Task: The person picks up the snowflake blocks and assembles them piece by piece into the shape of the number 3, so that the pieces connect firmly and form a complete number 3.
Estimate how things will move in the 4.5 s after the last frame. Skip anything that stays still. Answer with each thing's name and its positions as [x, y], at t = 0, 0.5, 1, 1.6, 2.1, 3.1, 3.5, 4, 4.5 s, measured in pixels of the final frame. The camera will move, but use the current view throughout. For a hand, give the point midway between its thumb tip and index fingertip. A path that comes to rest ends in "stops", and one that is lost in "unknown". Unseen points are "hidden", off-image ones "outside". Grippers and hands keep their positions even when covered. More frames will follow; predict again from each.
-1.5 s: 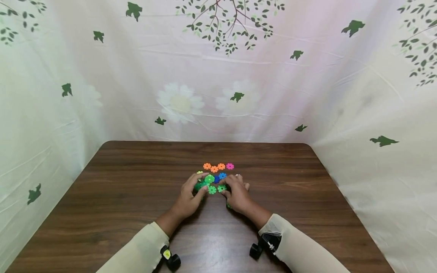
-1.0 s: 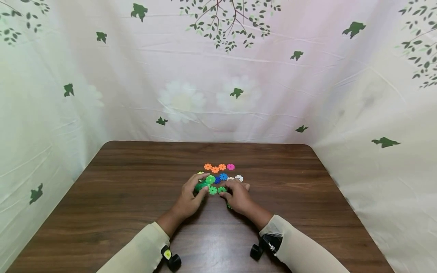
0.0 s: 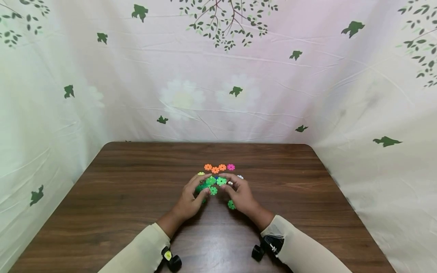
green snowflake block assembly: [206, 184] [206, 182] [206, 174] [207, 168] [207, 168] [207, 169] [205, 169] [202, 169] [201, 168]
light green snowflake block: [221, 181] [220, 180] [218, 175] [218, 170] [218, 170] [216, 168] [213, 167] [211, 166] [209, 165]
left hand: [213, 183] [213, 182] [210, 176] [209, 169] [209, 169] [212, 169] [210, 168] [207, 166] [206, 165]
right hand: [223, 182] [221, 180] [217, 174] [216, 169] [216, 168] [219, 168] [217, 173] [215, 178] [213, 180]

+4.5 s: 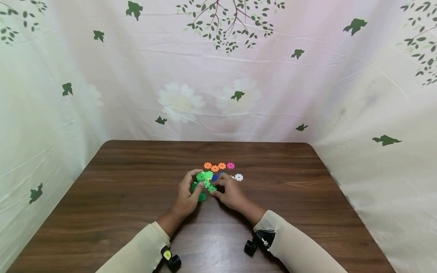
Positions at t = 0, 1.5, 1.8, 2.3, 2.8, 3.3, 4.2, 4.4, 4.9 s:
light green snowflake block: [212, 189] [213, 181] [213, 178] [216, 175] [217, 174] [215, 174] [211, 175] [207, 173] [204, 170]
right hand: [213, 191] [214, 182] [215, 180] [217, 177] [217, 173] [215, 174] [213, 173] [213, 173] [209, 175]

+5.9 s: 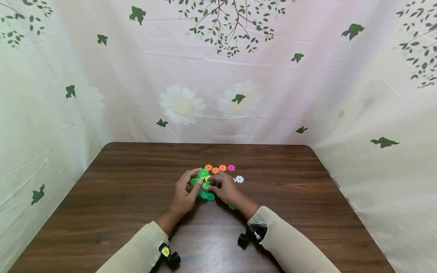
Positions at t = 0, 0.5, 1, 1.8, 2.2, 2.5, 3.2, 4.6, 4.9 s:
light green snowflake block: [206, 186] [207, 185] [209, 187] [210, 189] [209, 189] [206, 192] [211, 188] [214, 173] [214, 173]
right hand: [210, 187] [210, 191] [213, 193] [211, 190] [212, 191] [209, 190] [211, 189] [212, 175] [212, 175]

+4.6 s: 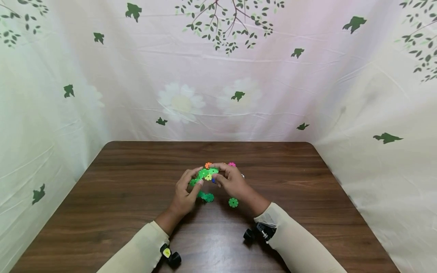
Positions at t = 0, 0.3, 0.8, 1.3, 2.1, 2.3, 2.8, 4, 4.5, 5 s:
green snowflake block assembly: [199, 178] [201, 179] [201, 178] [193, 177] [190, 180] [189, 180] [190, 181] [191, 181] [194, 179] [199, 178]
light green snowflake block: [213, 171] [213, 171] [213, 171] [203, 171] [200, 173] [200, 173] [200, 173] [201, 173] [203, 171] [210, 170]
light green snowflake block: hidden hidden hidden [238, 195] [238, 195] [238, 195] [238, 193] [240, 192] [236, 184] [229, 175]
left hand: [204, 176] [206, 176] [206, 176] [197, 174] [193, 177] [193, 177] [194, 177] [196, 178] [199, 175] [206, 173]
right hand: [212, 173] [212, 173] [211, 173] [217, 174] [239, 190] [239, 192] [241, 194] [242, 194] [239, 188] [231, 179]

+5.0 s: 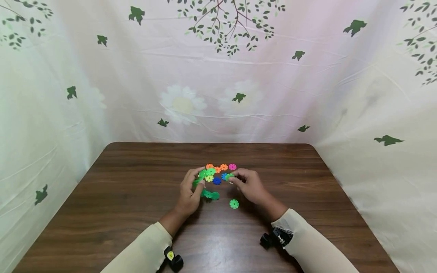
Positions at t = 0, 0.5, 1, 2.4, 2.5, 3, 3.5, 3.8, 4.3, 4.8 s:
light green snowflake block: [230, 177] [225, 171] [224, 172] [218, 173] [216, 172] [213, 171] [210, 173] hidden hidden hidden
light green snowflake block: [234, 204] [234, 204] [234, 204] [234, 204] [234, 204] [234, 204] [234, 202] [234, 199] [232, 195] [228, 188]
right hand: [232, 181] [229, 175] [228, 178] [225, 180] [226, 182] [231, 197] [234, 208] [234, 206] [229, 199] [228, 191]

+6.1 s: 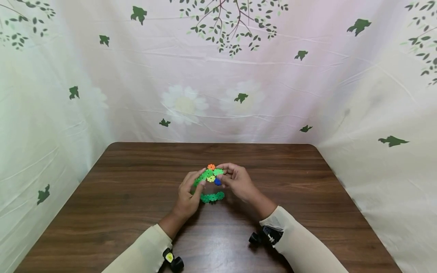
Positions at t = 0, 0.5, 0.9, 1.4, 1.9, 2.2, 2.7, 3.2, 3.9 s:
green snowflake block assembly: [201, 180] [203, 181] [206, 180] [204, 180] [193, 179] [187, 178] [184, 179] stops
light green snowflake block: [218, 173] [218, 174] [219, 174] [217, 175] [208, 174] [203, 171] [199, 169] stops
left hand: [207, 177] [209, 178] [209, 180] [208, 178] [200, 174] [194, 173] [191, 172] stops
right hand: [219, 174] [218, 176] [218, 176] [216, 177] [216, 176] [214, 175] [209, 177] [205, 179] [201, 183]

